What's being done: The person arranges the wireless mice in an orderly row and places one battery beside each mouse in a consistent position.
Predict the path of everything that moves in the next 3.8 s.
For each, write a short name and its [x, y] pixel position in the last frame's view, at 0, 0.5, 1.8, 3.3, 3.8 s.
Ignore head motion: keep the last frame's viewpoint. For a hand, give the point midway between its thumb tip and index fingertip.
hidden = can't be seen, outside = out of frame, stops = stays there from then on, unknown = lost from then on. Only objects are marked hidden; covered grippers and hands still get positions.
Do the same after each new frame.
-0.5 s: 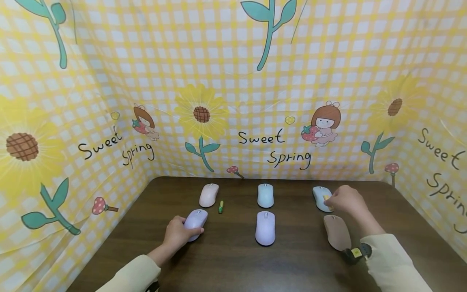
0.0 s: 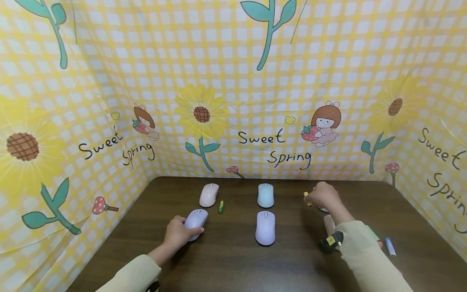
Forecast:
yellow battery: [306, 196] [289, 199] [279, 206] stops
right hand: [300, 202] [283, 202] [272, 206] [273, 202] [284, 199]

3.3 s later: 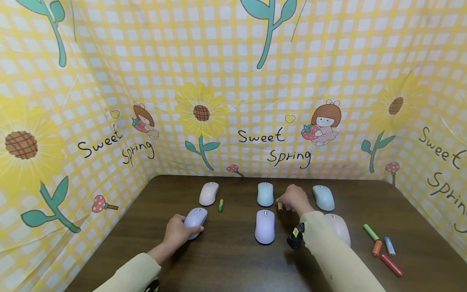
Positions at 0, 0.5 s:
right hand: [273, 201] [283, 198]

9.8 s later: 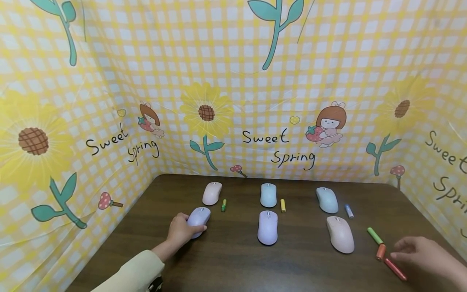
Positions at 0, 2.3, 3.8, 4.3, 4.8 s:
red battery: [396, 269] hidden [302, 220] [281, 219] [259, 220]

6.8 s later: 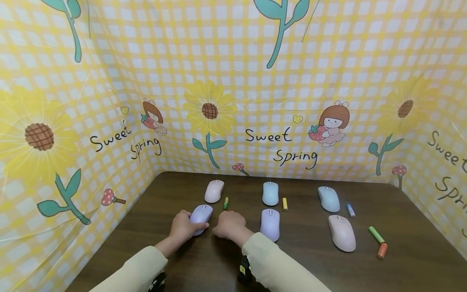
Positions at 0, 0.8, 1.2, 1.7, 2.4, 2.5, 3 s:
right hand: [212, 230] [209, 232] [210, 232] [210, 232] [240, 220] [255, 217] [303, 211]

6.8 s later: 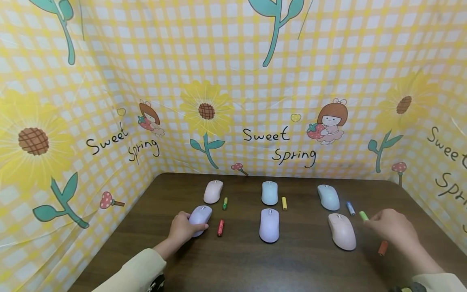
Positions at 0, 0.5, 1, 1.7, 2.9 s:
light green battery: [365, 217] [346, 214] [320, 214] [297, 223] [286, 227]
right hand: [362, 225] [344, 222] [317, 221] [295, 229] [282, 232]

